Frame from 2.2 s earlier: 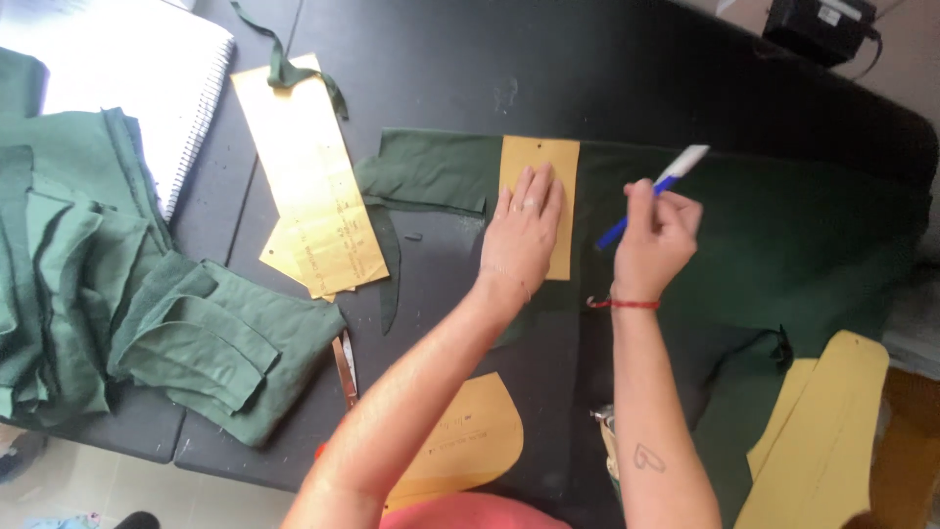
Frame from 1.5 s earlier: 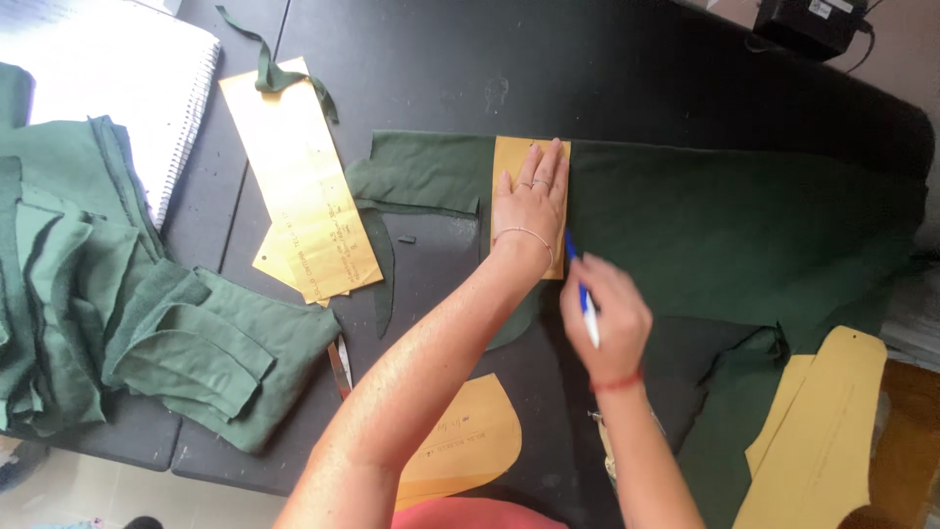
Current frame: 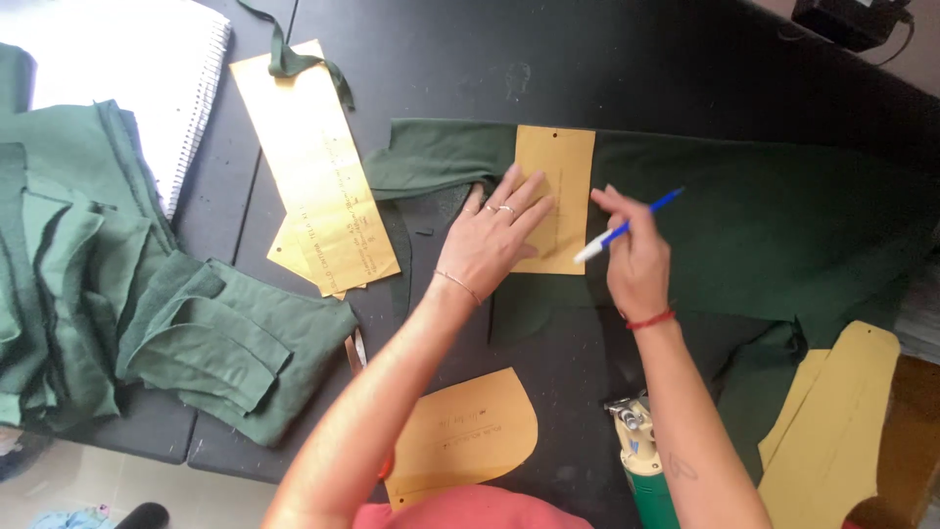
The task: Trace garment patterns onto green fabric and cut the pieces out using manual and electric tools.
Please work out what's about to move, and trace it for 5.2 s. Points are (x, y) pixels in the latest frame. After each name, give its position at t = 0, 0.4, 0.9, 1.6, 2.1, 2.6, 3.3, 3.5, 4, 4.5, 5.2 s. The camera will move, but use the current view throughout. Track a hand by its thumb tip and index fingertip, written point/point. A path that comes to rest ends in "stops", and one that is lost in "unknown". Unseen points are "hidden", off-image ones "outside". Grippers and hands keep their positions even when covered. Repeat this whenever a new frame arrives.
blue pen with white cap: (627, 226) (622, 271) (580, 278) (688, 364) (686, 375) stops
small rectangular yellow pattern: (555, 200) (549, 208) (550, 202) (544, 204) (340, 253) (342, 244) stops
green electric rotary cutter: (643, 467) (643, 467) (643, 467) (643, 467) outside outside (508, 503) (486, 447) (476, 289) (536, 390) (540, 403)
left hand: (531, 254)/(551, 198) (532, 262)/(552, 212) (533, 265)/(555, 212) (545, 288)/(559, 254) (310, 335)/(227, 330) (494, 323)/(518, 336) (503, 319)/(518, 322) (505, 319)/(518, 321) (501, 319)/(514, 321) (467, 325)/(492, 334) (525, 346)/(535, 324)
right hand: (617, 214)/(602, 201) (604, 263)/(594, 243) (533, 281)/(534, 270) (671, 395)/(692, 411) (634, 507)/(682, 483) (590, 439)/(605, 432) (571, 347)/(597, 347) (557, 316)/(591, 317) (555, 223)/(587, 223) (658, 348)/(647, 284) (665, 354)/(644, 302)

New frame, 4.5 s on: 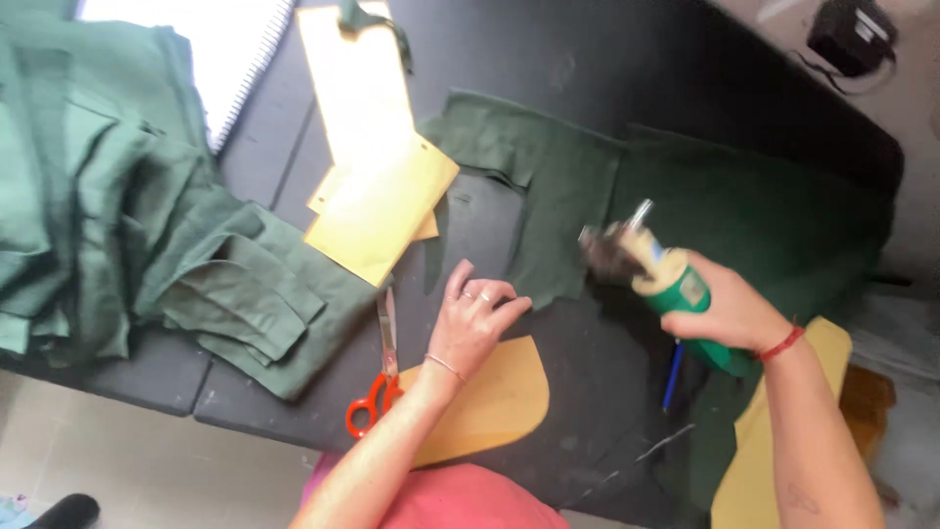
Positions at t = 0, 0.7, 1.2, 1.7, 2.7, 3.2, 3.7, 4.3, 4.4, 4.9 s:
green electric rotary cutter: (671, 287) (655, 289) (611, 274) (590, 322) (534, 296) (549, 239) (588, 155) (720, 487) (724, 508) outside
rectangular green fabric piece: hidden hidden hidden hidden hidden hidden hidden (575, 205) (588, 217) outside
irregular green fabric scrap: hidden hidden hidden hidden hidden (485, 139) (493, 155) (460, 180) stops
left hand: (501, 291)/(524, 302) (551, 316)/(564, 294) (550, 321)/(561, 297) (495, 296)/(495, 294) (460, 284)/(474, 292) (464, 288)/(472, 294) (429, 265)/(439, 260) (561, 275)/(557, 266) (589, 274)/(576, 273) outside
right hand: (669, 324)/(660, 268) (675, 330)/(654, 285) (623, 317)/(611, 272) (579, 362)/(588, 313) (490, 269)/(521, 286) (501, 204)/(534, 229) (546, 136)/(567, 148) (700, 488)/(689, 476) (704, 507)/(699, 499) outside

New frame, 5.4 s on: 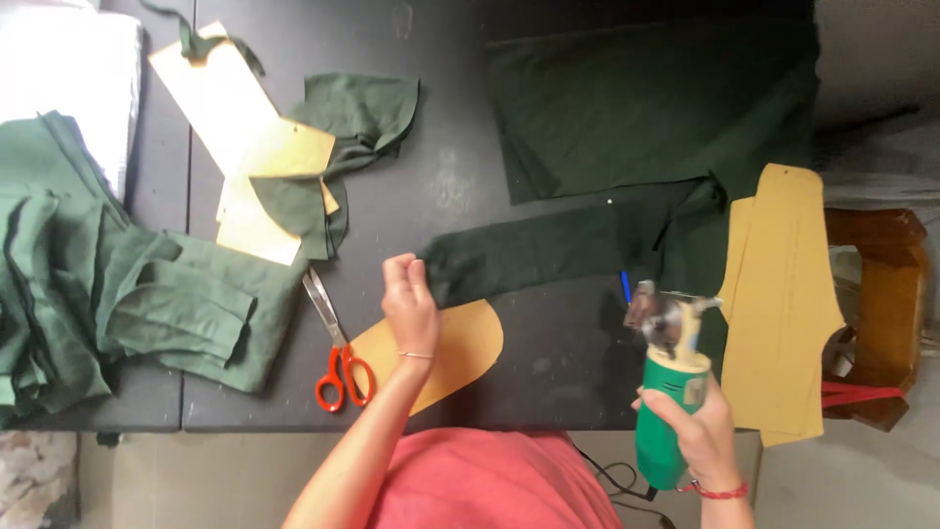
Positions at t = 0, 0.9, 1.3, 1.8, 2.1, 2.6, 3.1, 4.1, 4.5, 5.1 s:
green electric rotary cutter: (673, 385) (558, 353) (553, 323) (543, 274) (621, 317) (666, 403) (674, 389) (566, 372) (566, 342) (484, 308)
rectangular green fabric piece: (521, 253) (434, 272) (433, 268) (433, 270) (435, 268) (583, 244) (575, 230) (187, 295) (179, 304) (179, 304)
left hand: (413, 263)/(416, 265) (480, 294)/(491, 285) (484, 295)/(491, 281) (486, 297)/(492, 281) (401, 268)/(362, 241) (569, 238)/(551, 229) (532, 244)/(508, 241) (286, 336)/(278, 331) (374, 320)/(386, 313) (368, 232)/(356, 216)
right hand: (648, 390)/(655, 377) (523, 347)/(544, 338) (504, 319)/(543, 307) (496, 274)/(531, 262) (588, 331)/(605, 302) (649, 415)/(667, 383) (662, 413)/(681, 376) (516, 397)/(566, 378) (515, 365)/(572, 351) (436, 334)/(489, 287)

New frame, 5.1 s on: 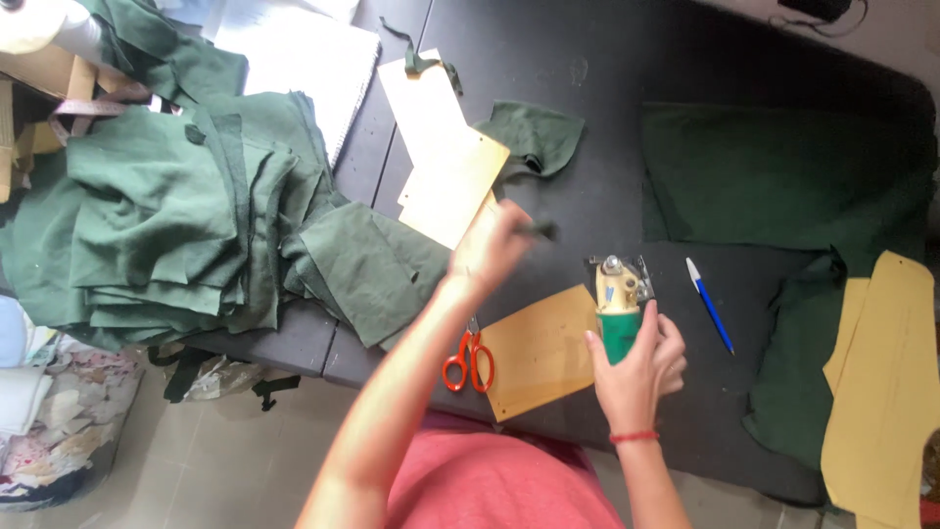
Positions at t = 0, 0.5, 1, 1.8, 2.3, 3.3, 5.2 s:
small rectangular yellow pattern: (454, 188) (454, 188) (454, 188) (454, 188) (463, 223) (934, 467) outside
irregular green fabric scrap: (532, 159) (528, 268) (507, 341) (129, 452) hidden hidden hidden
yellow trouser-shaped pattern stack: (884, 385) (884, 385) (884, 385) (884, 385) (884, 385) (864, 356) outside
left hand: (533, 238)/(526, 222) (518, 409)/(524, 382) (238, 396)/(254, 406) (150, 445)/(141, 433) (309, 333)/(310, 320) (729, 425)/(732, 428) outside
right hand: (591, 336)/(654, 301) (538, 311)/(547, 242) (577, 331)/(588, 305) (498, 366)/(493, 366) (503, 233)/(544, 209) (916, 503)/outside outside

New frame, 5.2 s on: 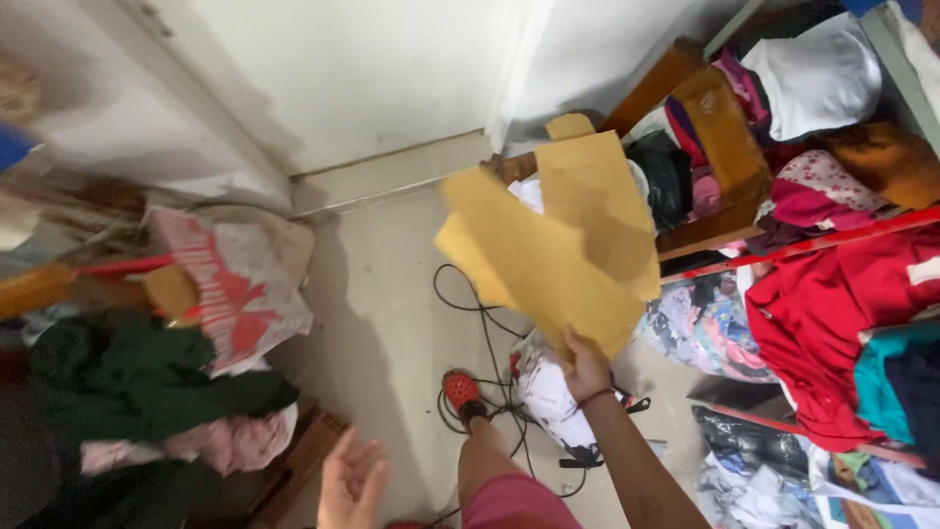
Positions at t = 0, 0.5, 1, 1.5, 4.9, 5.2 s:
small rectangular yellow pattern: (595, 301) (642, 282) hidden hidden hidden hidden
yellow trouser-shaped pattern stack: (532, 262) (623, 245) (650, 260) hidden hidden hidden
right hand: (567, 327)/(567, 333) (632, 297)/(619, 302) (529, 419)/(532, 415) outside outside outside

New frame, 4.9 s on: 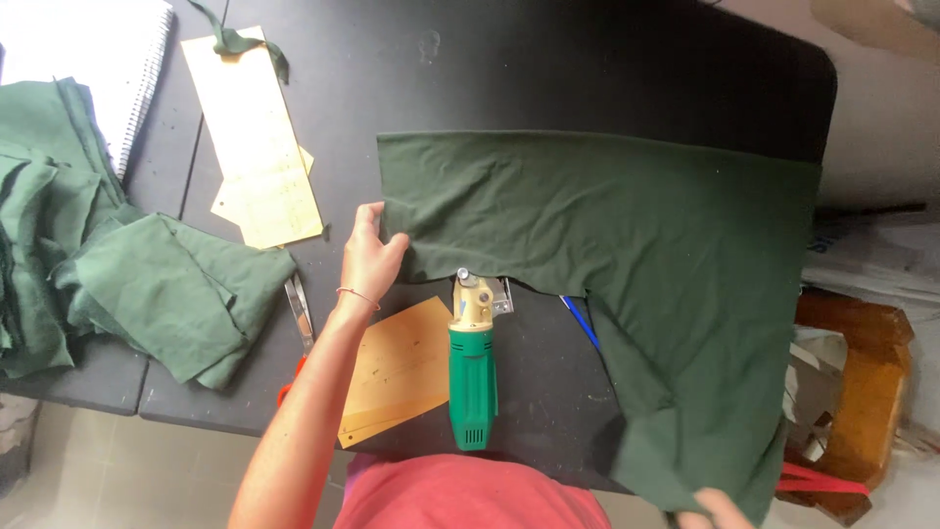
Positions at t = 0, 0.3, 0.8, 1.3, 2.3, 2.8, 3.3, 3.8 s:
blue pen with white cap: (580, 320) (580, 320) (568, 333) (469, 367) (565, 274) (570, 156) (555, 157) (542, 197)
large dark green fabric sheet: (654, 242) (648, 236) (619, 235) (629, 228) stops
rounded yellow pocket pattern: (399, 370) (399, 370) (399, 370) (399, 370) (490, 240) (479, 170) (481, 176) (474, 214)
left hand: (398, 239)/(390, 212) (390, 222)/(380, 169) (370, 162)/(389, 131) (352, 310)/(354, 307) (471, 208)/(461, 194) (391, 137)/(398, 117) (398, 254)/(377, 247) (379, 261)/(363, 258)
right hand: (723, 501)/(684, 505) (619, 476)/(628, 452) (580, 369)/(581, 368) (449, 369)/(470, 354) (531, 267)/(552, 244) (538, 171)/(554, 165) (533, 171)/(542, 167) (528, 211)/(536, 210)

